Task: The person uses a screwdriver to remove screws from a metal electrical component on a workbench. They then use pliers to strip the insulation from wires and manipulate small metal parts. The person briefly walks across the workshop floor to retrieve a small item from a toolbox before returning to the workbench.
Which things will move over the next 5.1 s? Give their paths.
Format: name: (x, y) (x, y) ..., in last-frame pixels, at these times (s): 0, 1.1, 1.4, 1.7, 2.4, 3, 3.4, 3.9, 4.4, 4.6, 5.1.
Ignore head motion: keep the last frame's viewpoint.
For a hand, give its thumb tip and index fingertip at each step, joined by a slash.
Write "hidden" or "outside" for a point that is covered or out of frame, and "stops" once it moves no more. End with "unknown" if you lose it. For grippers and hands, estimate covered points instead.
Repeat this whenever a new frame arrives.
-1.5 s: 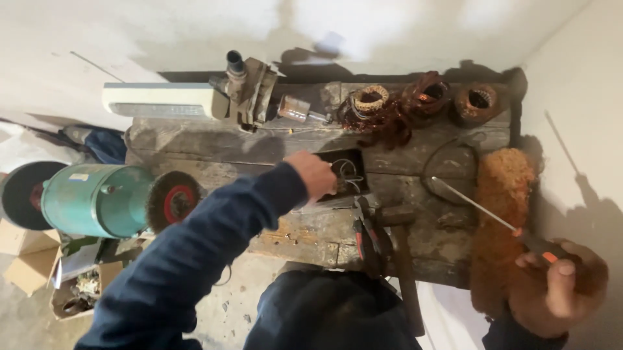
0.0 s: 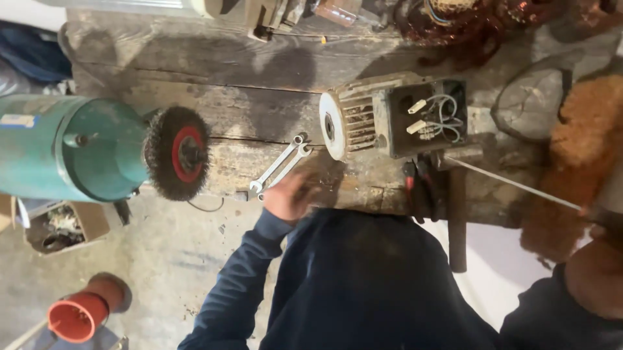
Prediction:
long screwdriver with black and orange handle: (579, 209) (573, 160) (539, 148) (530, 131) (528, 134) (529, 134) (515, 144) (505, 152) (513, 154) (510, 149) (502, 148)
finned electric motor with black junction box: (394, 119) (367, 120) (373, 120) (376, 117) (374, 122) (374, 124) (379, 112) (377, 114) stops
left hand: (317, 192)/(313, 173) (432, 142)/(440, 125) (419, 110)/(417, 103) (423, 110)/(429, 96) (437, 126)/(468, 121) (434, 129)/(465, 123) (455, 149)/(448, 136) (452, 151)/(449, 142) (450, 151)/(451, 141) (454, 149)/(456, 139) (458, 150)/(456, 139)
right hand: (550, 229)/(565, 217) outside (600, 130)/outside (591, 112)/outside (583, 110)/outside (561, 123)/(611, 123) (520, 170)/(525, 145) (567, 162)/(513, 133) (550, 166)/(517, 139) (563, 176)/(551, 159) (549, 180)/(528, 147)

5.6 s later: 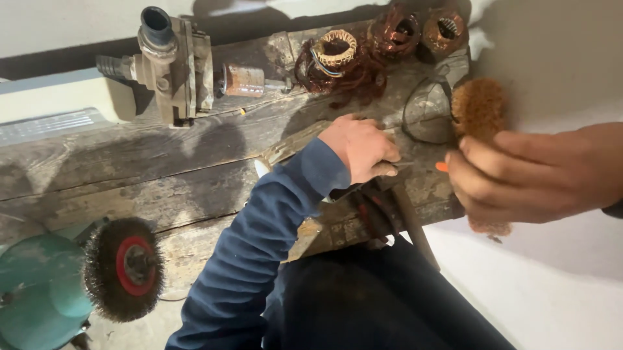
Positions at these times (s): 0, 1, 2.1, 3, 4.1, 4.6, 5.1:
long screwdriver with black and orange handle: (434, 166) (437, 149) (430, 155) (408, 151) (383, 127) (375, 134) hidden
finned electric motor with black junction box: (316, 158) (317, 162) (315, 162) (333, 169) (329, 174) stops
left hand: (392, 171)/(387, 161) (400, 171)/(389, 153) (364, 162)/(360, 161) (334, 240)/(332, 230) (352, 207)/(325, 136) (348, 204)/(332, 143) (343, 206)/(332, 146)
right hand: (483, 174)/(453, 168) (466, 184)/(442, 153) (509, 175)/(451, 162) (439, 171)/(447, 163) (381, 131)/(389, 121) (387, 177)/(370, 171) (357, 151)/(359, 139)

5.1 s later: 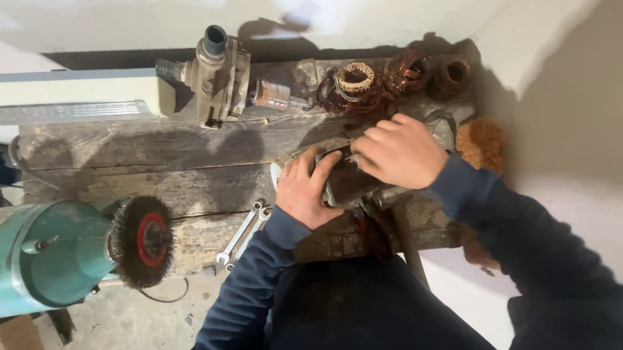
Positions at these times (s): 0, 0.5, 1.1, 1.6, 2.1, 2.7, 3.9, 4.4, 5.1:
finned electric motor with black junction box: (331, 177) (324, 175) (329, 171) (333, 173) (342, 180) (344, 181) (356, 194) (348, 193) (347, 190)
pliers with red and black handles: (368, 228) (368, 228) (368, 228) (371, 218) (382, 238) (362, 227) (354, 236) (351, 230) (356, 234)
small white terminal block: hidden hidden (362, 159) (360, 167) (358, 161) (347, 164) (358, 181) (348, 174) (340, 177)
left hand: (341, 210)/(337, 151) (346, 205)/(336, 148) (341, 201)/(332, 140) (356, 192)/(345, 150) (358, 174)/(353, 154) (345, 172)/(341, 167) (358, 187)/(359, 169) (347, 180)/(348, 170) (340, 183)/(331, 188)
right hand: (358, 160)/(362, 150) (359, 185)/(344, 177) (374, 171)/(364, 135) (371, 224)/(378, 208) (390, 253)/(382, 230) (397, 280)/(336, 244) (356, 265)/(331, 249) (351, 268)/(330, 251) (369, 273)/(338, 236)

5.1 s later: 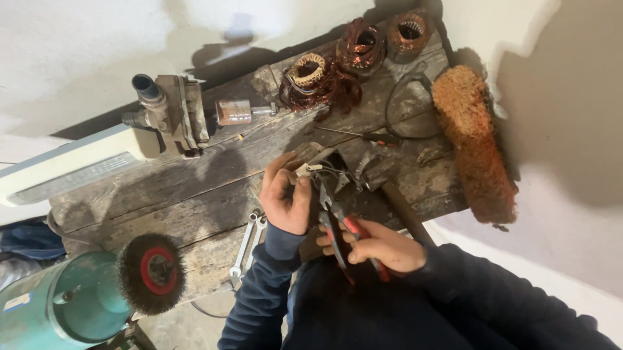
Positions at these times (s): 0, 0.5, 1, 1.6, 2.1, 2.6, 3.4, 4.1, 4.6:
pliers with red and black handles: (336, 222) (338, 221) (327, 226) (347, 244) (346, 234) stops
small white terminal block: (303, 172) (306, 178) (310, 174) (300, 173) (293, 161) (291, 162) (283, 164) hidden hidden
left hand: (303, 178)/(298, 184) (309, 185)/(302, 189) (311, 182)/(305, 183) (301, 175)/(304, 173) (293, 167)/(299, 159) (291, 167)/(301, 164) (283, 169)/(298, 166) (243, 250)/(234, 239) (284, 260)/(272, 242)
right hand: (356, 257)/(323, 228) (350, 258)/(323, 234) (322, 255)/(312, 245) (376, 278)/(343, 258) (349, 238)/(346, 212) (348, 211)/(331, 152) (354, 214)/(339, 160) (344, 205)/(348, 147) (343, 206)/(347, 148)

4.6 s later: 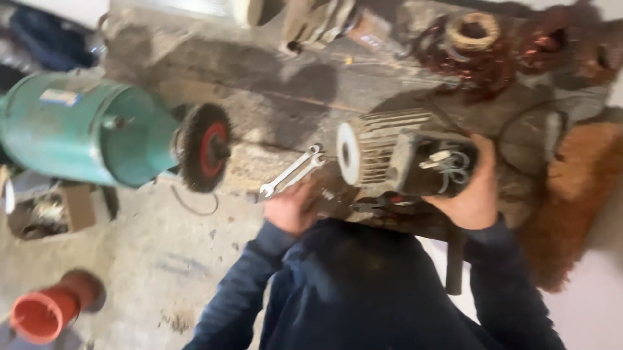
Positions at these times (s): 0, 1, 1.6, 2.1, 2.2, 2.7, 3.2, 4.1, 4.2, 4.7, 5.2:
finned electric motor with black junction box: (407, 153) (433, 156) (425, 156) (419, 155) (419, 154) (422, 152) (422, 148) (421, 147) (418, 146) (423, 154) (418, 146)
left hand: (320, 202)/(319, 180) (447, 172)/(445, 139) (448, 154)/(452, 139) (429, 164)/(430, 151) (438, 165)/(440, 155) (441, 155)/(446, 141) (452, 161)/(483, 116) (444, 171)/(447, 122) (439, 159)/(442, 125) (440, 149)/(448, 133) (414, 148)/(421, 136)
right hand: (417, 188)/(470, 136) (427, 198)/(470, 187) (433, 185)/(447, 172) (429, 184)/(444, 171) (429, 182)/(444, 169) (431, 181)/(447, 168) (429, 181)/(445, 167) (434, 184)/(448, 161) stops

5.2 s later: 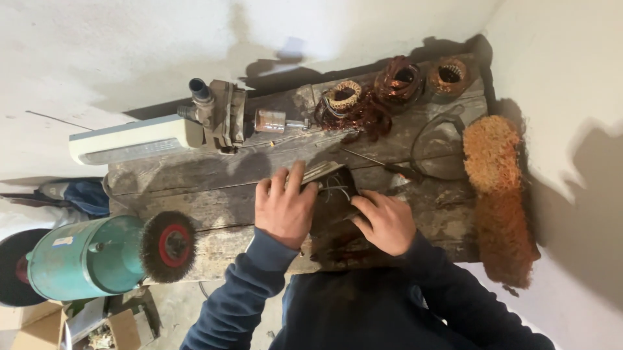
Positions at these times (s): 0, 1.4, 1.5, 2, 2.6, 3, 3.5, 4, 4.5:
finned electric motor with black junction box: (319, 194) (328, 195) (325, 196) (325, 206) (320, 217) (313, 221) (302, 218) (304, 215) (307, 212)
pliers with red and black handles: (343, 255) (343, 255) (343, 255) (344, 262) (379, 301) (411, 263) (347, 289) (330, 283) (322, 282)
left hand: (309, 198)/(312, 187) (334, 209)/(323, 200) (327, 207)/(320, 199) (313, 204)/(316, 192) (315, 224)/(311, 218) (304, 233)/(306, 220) (301, 246)/(302, 234) (297, 254)/(296, 244) (298, 250)/(298, 241)
right hand: (355, 219)/(354, 199) (359, 215)/(363, 204) (358, 215)/(364, 199) (352, 273)/(343, 236) (385, 321)/(382, 288) (406, 293)/(402, 252) (368, 340)/(349, 311) (327, 327)/(318, 284) (315, 320)/(311, 278)

